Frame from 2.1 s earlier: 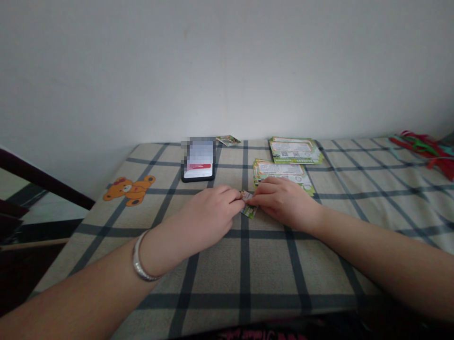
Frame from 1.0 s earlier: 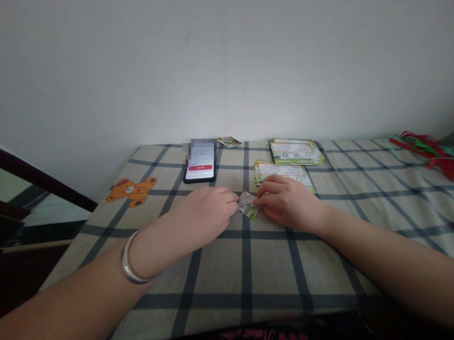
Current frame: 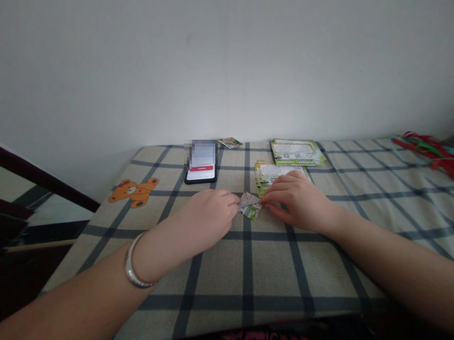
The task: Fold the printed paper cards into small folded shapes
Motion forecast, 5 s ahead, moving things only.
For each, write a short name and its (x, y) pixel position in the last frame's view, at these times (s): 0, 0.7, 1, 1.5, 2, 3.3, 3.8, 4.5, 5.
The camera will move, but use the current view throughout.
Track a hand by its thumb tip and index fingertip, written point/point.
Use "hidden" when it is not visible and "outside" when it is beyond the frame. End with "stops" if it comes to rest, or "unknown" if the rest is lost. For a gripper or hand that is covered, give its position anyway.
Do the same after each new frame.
left hand: (233, 215)/(237, 214) (232, 215)/(235, 214) (239, 211)/(239, 209) (241, 208)/(246, 203) (242, 204)/(244, 201) (242, 212)/(249, 214) (234, 207)/(243, 211) (240, 215)/(243, 208) (240, 212)/(236, 212)
right hand: (267, 205)/(262, 206) (271, 206)/(269, 209) (270, 204)/(264, 205) (267, 205)/(262, 204) (265, 206)/(261, 203) (264, 212)/(258, 205) stops

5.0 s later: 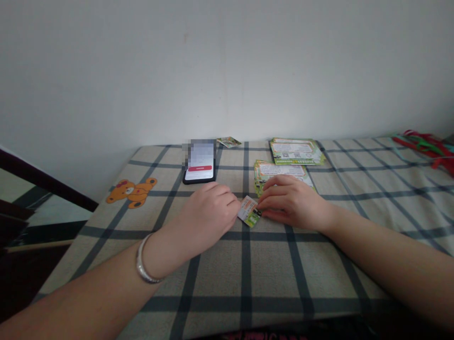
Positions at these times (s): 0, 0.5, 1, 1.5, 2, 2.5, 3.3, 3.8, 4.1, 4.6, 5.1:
left hand: (238, 213)/(234, 213) (241, 214)/(234, 215) (239, 208)/(236, 212) (242, 205)/(234, 210) (242, 207)/(237, 210) (244, 205)/(245, 197) (247, 211)/(245, 202) (246, 209)/(247, 203) (246, 209)/(247, 201) (247, 217)/(247, 214) (247, 220)/(246, 214)
right hand: (263, 215)/(255, 211) (263, 212)/(261, 213) (260, 210)/(259, 208) (260, 205)/(259, 203) (261, 208)/(257, 208) (261, 207)/(258, 203) (261, 207)/(252, 207) (259, 206)/(251, 207) (259, 205)/(252, 207) (258, 206)/(251, 207) (261, 214)/(254, 214)

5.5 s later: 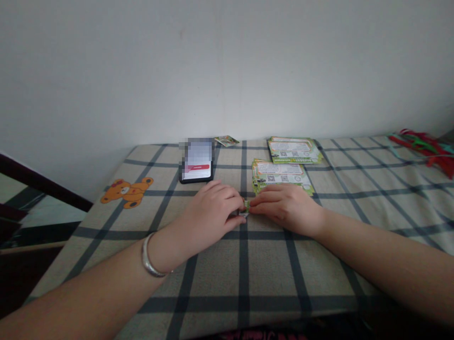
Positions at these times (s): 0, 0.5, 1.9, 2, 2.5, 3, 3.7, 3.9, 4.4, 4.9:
left hand: (246, 219)/(243, 212) (245, 219)/(247, 217) (241, 223)/(248, 221) (241, 223)/(248, 220) (242, 222)/(250, 220) (241, 222)/(250, 220) (241, 223)/(243, 224) (241, 222)/(244, 224) (242, 222)/(246, 225) (236, 226)/(242, 224)
right hand: (258, 213)/(250, 215) (258, 208)/(250, 216) (267, 207)/(256, 209) (267, 208)/(257, 208) (268, 207)/(259, 210) (271, 204)/(260, 208) (264, 210)/(258, 213) (263, 209)/(261, 213) (261, 214)/(258, 215) (265, 210)/(257, 215)

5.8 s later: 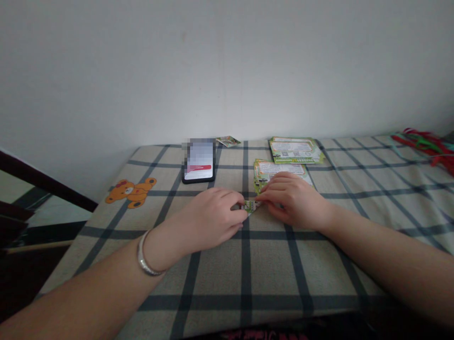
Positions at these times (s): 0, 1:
left hand: (239, 222)/(241, 219) (241, 212)/(244, 208)

